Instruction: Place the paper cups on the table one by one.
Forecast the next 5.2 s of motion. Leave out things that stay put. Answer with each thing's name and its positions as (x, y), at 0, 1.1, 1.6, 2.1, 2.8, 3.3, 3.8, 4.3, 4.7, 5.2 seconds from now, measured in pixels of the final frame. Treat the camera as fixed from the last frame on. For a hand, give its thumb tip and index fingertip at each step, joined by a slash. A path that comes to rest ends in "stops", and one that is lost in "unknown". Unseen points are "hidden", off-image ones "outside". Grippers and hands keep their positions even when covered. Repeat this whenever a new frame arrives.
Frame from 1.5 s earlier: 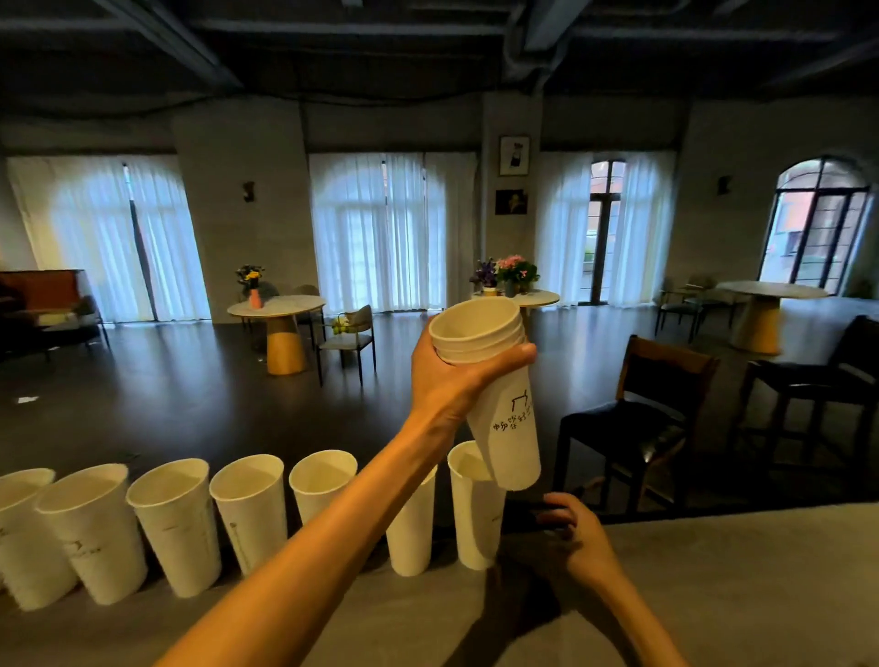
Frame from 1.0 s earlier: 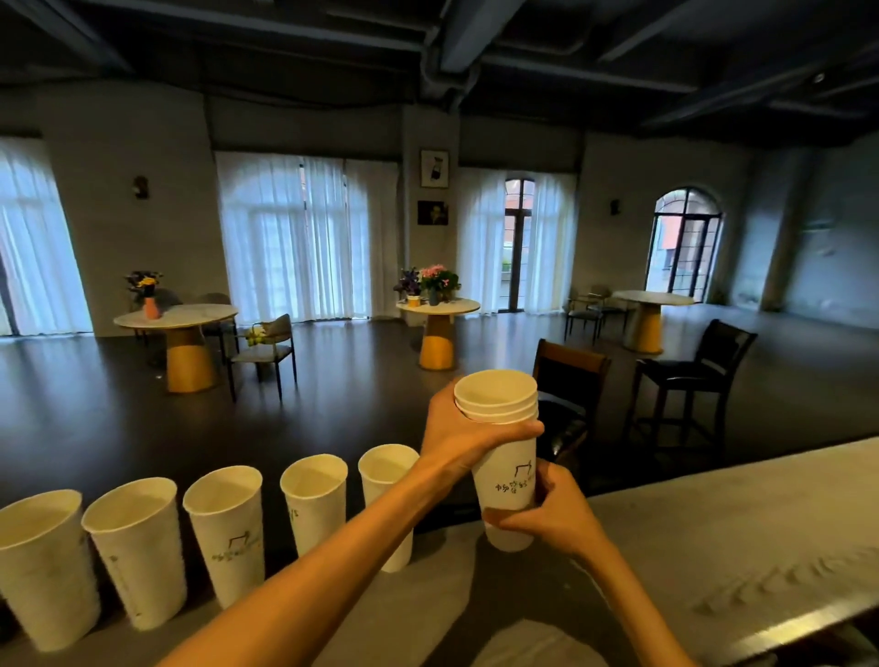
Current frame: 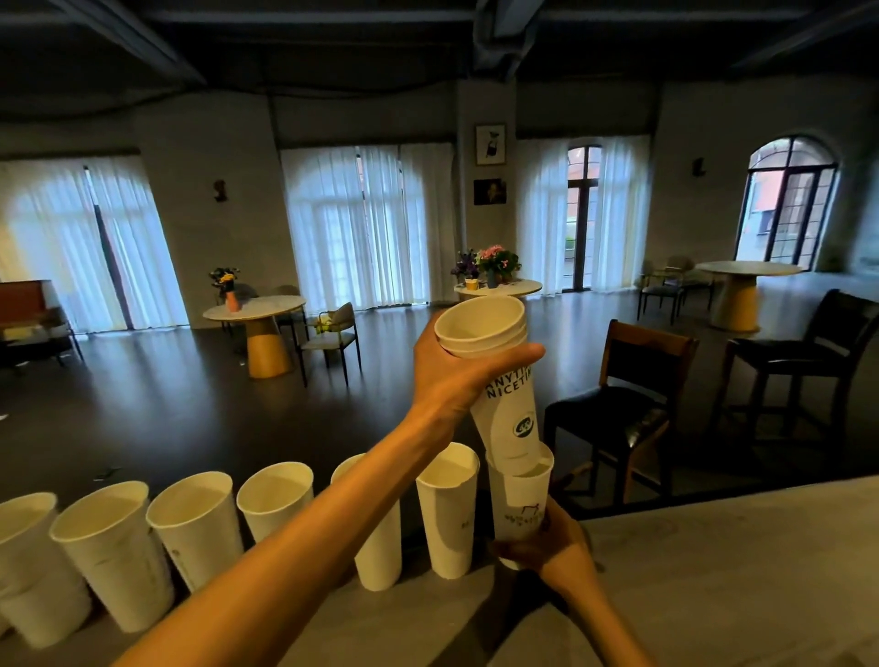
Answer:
short stack of white paper cups, down to one with a line print: (497, 385) (629, 427) (622, 420) (600, 400) (589, 383) (590, 381) (572, 388) (668, 651) outside (772, 427)
white paper cup with ANYTIME lettering: hidden hidden (628, 475) (618, 473) (589, 488) (583, 491) (579, 502) stops
white paper cup with small print: hidden hidden hidden hidden hidden hidden hidden hidden outside (836, 513)
left hand: (531, 351)/(480, 309) (678, 447)/(614, 382) (665, 426)/(638, 368) (626, 350)/(583, 327) (568, 302)/(541, 306) (571, 305)/(545, 301) (555, 298)/(521, 292) (611, 438)/(565, 382) outside/(773, 494) (765, 342)/(697, 340)

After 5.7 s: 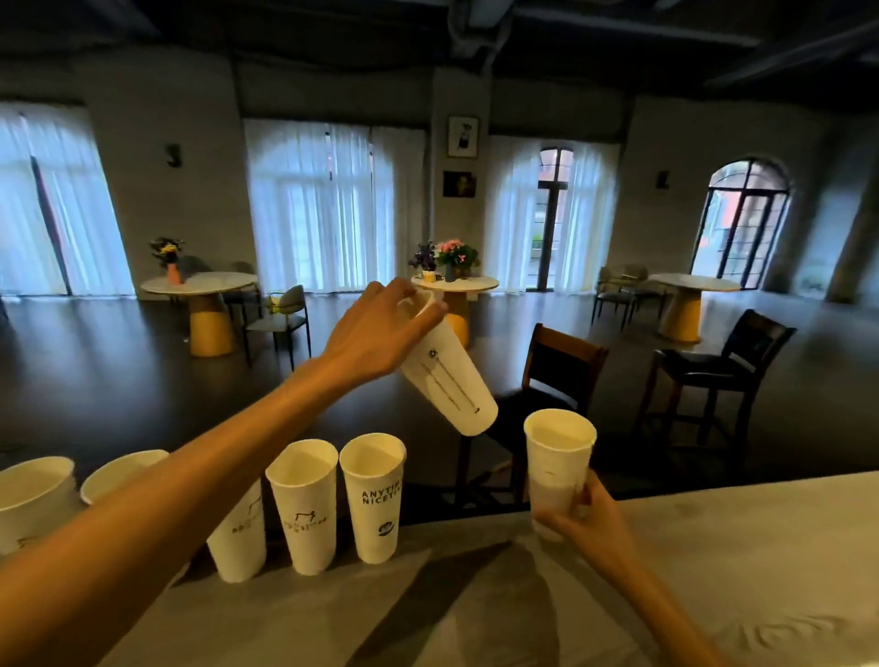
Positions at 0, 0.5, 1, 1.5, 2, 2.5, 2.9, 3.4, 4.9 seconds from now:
short stack of white paper cups, down to one with a line print: (446, 371) (448, 487) (444, 501) (443, 501) (437, 493) (437, 493) (437, 493) (437, 493) hidden
white paper cup with small print: (558, 470) (525, 476) (509, 481) (506, 480) (506, 481) (506, 481) (506, 481) (506, 481) hidden
left hand: (447, 299)/(420, 295) (477, 454)/(463, 408) (477, 481)/(472, 422) (473, 487)/(470, 423) (483, 460)/(472, 395) outside/(631, 592) outside outside unknown
right hand: (535, 516)/(562, 468) (503, 514)/(528, 471) (490, 526)/(510, 479) (486, 537)/(505, 486) (508, 541)/(552, 458) (590, 638)/(647, 542) outside outside unknown

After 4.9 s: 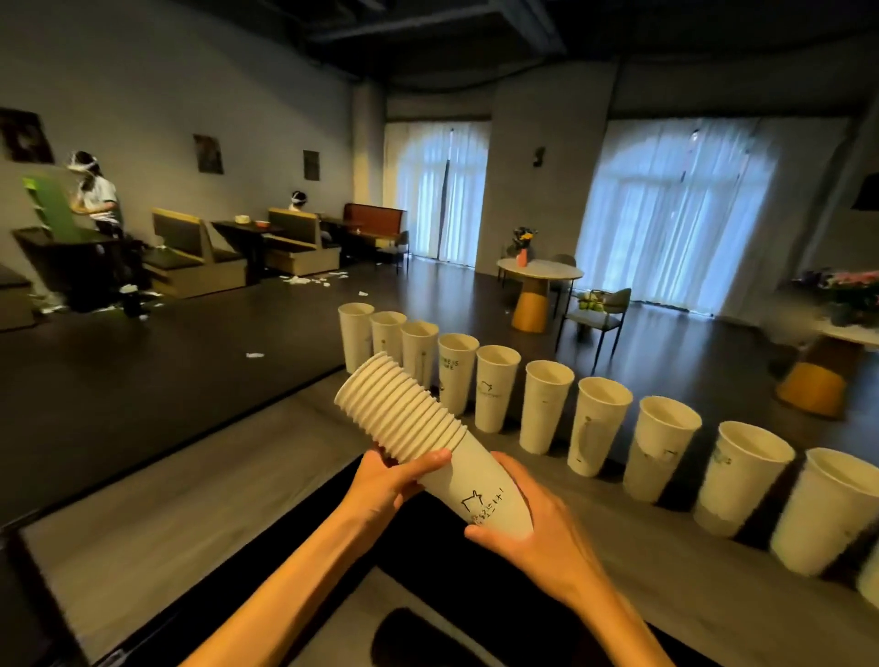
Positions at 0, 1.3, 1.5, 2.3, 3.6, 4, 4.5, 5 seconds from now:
tall stack of white paper cups: (433, 447) (234, 374) (240, 382) (272, 379) (251, 355) (266, 357) (315, 379) (280, 360)
white paper cup with cat logo: hidden (330, 351) (325, 347) (321, 348) (312, 326) stops
white paper cup with small print: hidden hidden hidden hidden (349, 362) (356, 354) (345, 337) (345, 337)
left hand: (445, 463)/(428, 431) (205, 348)/(209, 352) (212, 355)/(215, 359) (245, 358)/(249, 357) (231, 333)/(235, 336) (243, 335)/(247, 336) (290, 349)/(287, 349) (261, 334)/(266, 337)
right hand: (466, 532)/(491, 450) (306, 357)/(346, 340) (300, 357)/(338, 339) (316, 373)/(333, 369) (327, 380)/(358, 355) (331, 388)/(362, 371) (339, 376)/(344, 397) (370, 423)/(391, 388)

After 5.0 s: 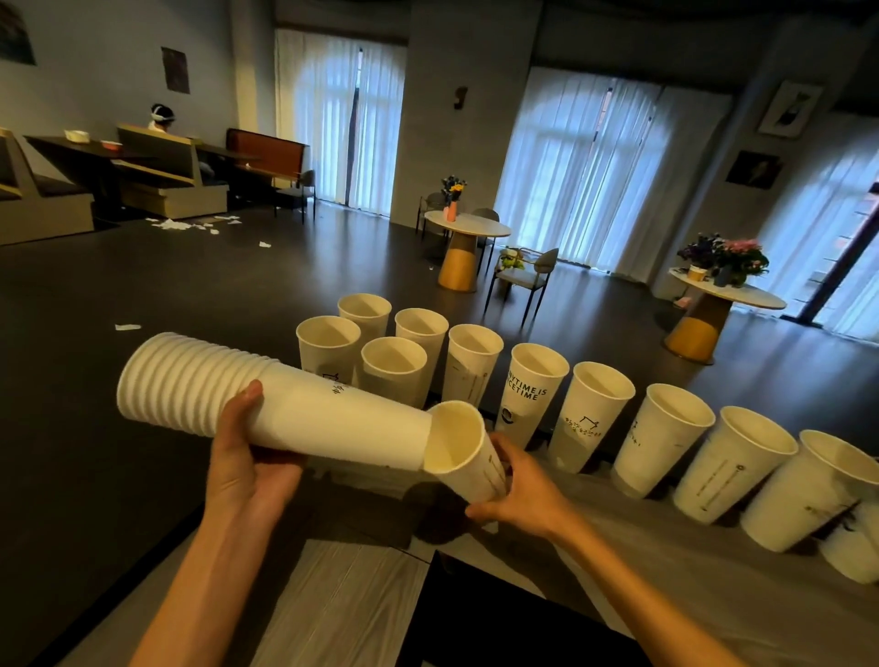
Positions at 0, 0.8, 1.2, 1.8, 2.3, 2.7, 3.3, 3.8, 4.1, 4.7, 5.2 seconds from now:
tall stack of white paper cups: (275, 404) (363, 436) (407, 451) (370, 408) (367, 423) (466, 471) (468, 457) (463, 448) (527, 455) (716, 522) (670, 432)
white paper cup with line print: (467, 457) (455, 402) (461, 409) stops
white paper cup with cat logo: hidden hidden hidden (530, 481) (527, 446) (529, 437) stops
white paper cup with line print: hidden hidden hidden hidden hidden hidden (625, 545) (626, 481) (632, 460) (641, 475) (649, 488)
left hand: (270, 385)/(266, 381) (341, 412)/(341, 401) (407, 428)/(382, 410) (385, 389)/(363, 379) (355, 385)/(333, 386) (460, 444)/(439, 427) (518, 459)/(490, 437) (475, 434)/(419, 405) (518, 430)/(501, 408) (806, 522)/(687, 451) (710, 424)/(629, 387)
right hand: (464, 509)/(474, 441) (434, 455)/(454, 435) (481, 438)/(445, 473) (526, 533)/(529, 456) (502, 483)/(531, 430) (560, 478)/(556, 488) (595, 579)/(573, 492) (582, 511)/(612, 459) (580, 508)/(602, 466) (786, 553)/(699, 550) (732, 605)/(737, 531)

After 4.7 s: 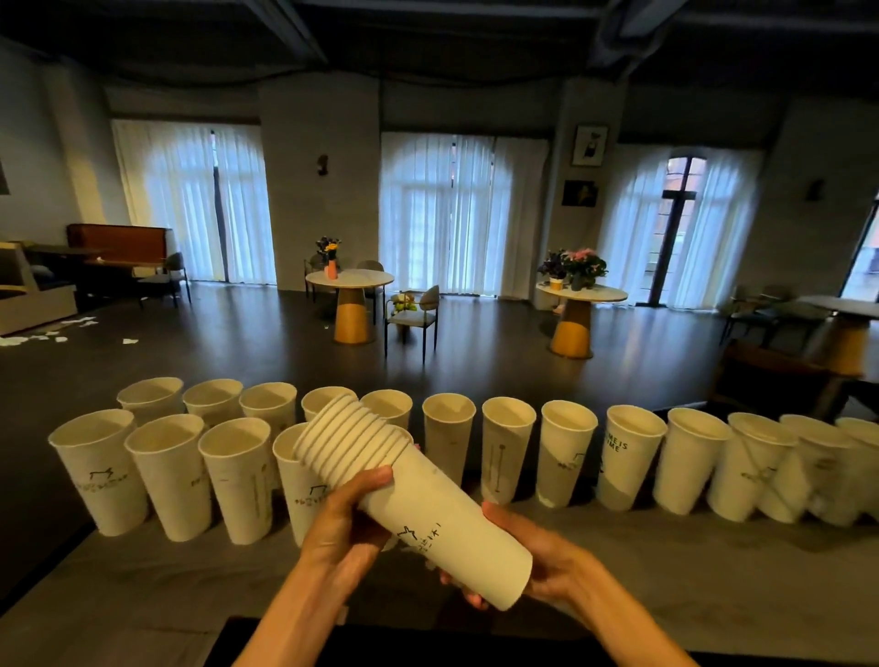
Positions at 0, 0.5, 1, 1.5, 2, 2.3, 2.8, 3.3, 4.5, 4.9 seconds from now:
tall stack of white paper cups: (412, 501) (349, 438) (335, 461) (481, 492) (470, 441) (420, 425) (512, 481) (605, 551) (661, 527) (656, 464)
white paper cup with cat logo: hidden (471, 517) (447, 476) (450, 485) (453, 494) stops
white paper cup with small print: hidden hidden hidden hidden (551, 518) (535, 495) (521, 484) stops
left hand: (403, 480)/(389, 448) (344, 424)/(337, 408) (309, 445)/(308, 416) (481, 473)/(456, 437) (483, 429)/(452, 405) (397, 400)/(385, 388) (519, 447)/(475, 422) (651, 518)/(558, 485) (681, 496)/(632, 455) (699, 457)/(623, 420)
right hand: (471, 508)/(441, 528) (475, 566)/(484, 501) (431, 530)/(453, 487) (539, 480)/(491, 512) (543, 569)/(551, 491) (515, 538)/(538, 482) (566, 514)/(564, 513) (646, 604)/(618, 544) (691, 541)/(642, 550) (704, 582)/(701, 506)

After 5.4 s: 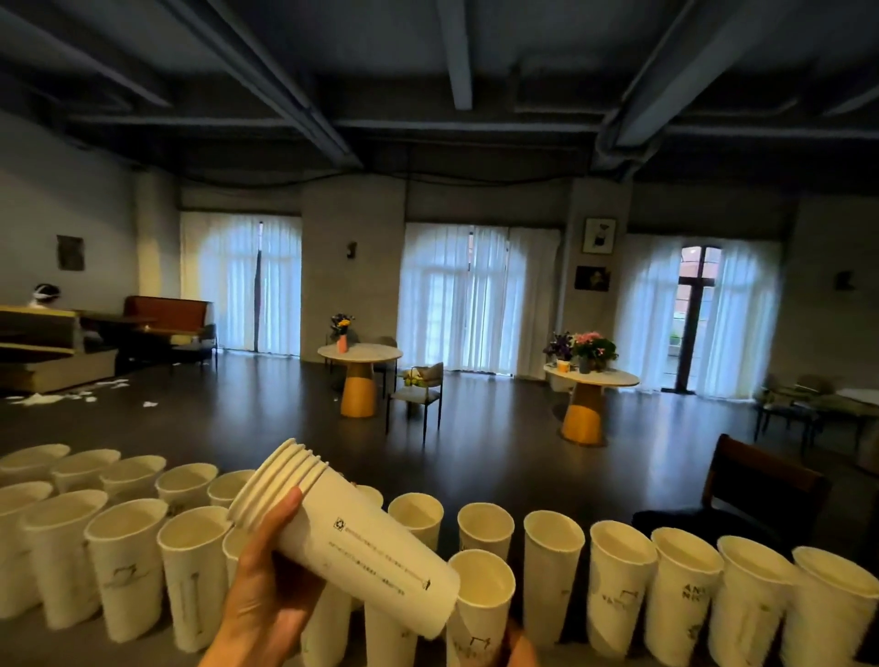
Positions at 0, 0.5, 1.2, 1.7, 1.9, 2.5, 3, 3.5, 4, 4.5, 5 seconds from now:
tall stack of white paper cups: (343, 538) (485, 607) (530, 562) (500, 554) (568, 581) (604, 558) (578, 539) (750, 638) (773, 582) (715, 541) outside
white paper cup with cat logo: (479, 608) (490, 638) stops
white paper cup with small print: hidden hidden (589, 652) (567, 649) stops
white paper cup with cat logo: hidden hidden hidden hidden hidden (675, 664) (655, 661) stops
left hand: (305, 504)/(325, 468) (466, 557)/(451, 515) (567, 567)/(521, 512) (498, 525)/(462, 484) (554, 532)/(536, 504) (670, 581)/(605, 520) (596, 510)/(536, 462) (751, 577)/(713, 537) (826, 570)/(747, 519) (716, 490)/(654, 466) outside
right hand: (485, 631)/(495, 605) (531, 661)/(525, 665) outside/(596, 626) outside/(565, 628) outside outside/(657, 630) outside/(642, 637) (769, 665)/outside outside outside/(737, 664) outside

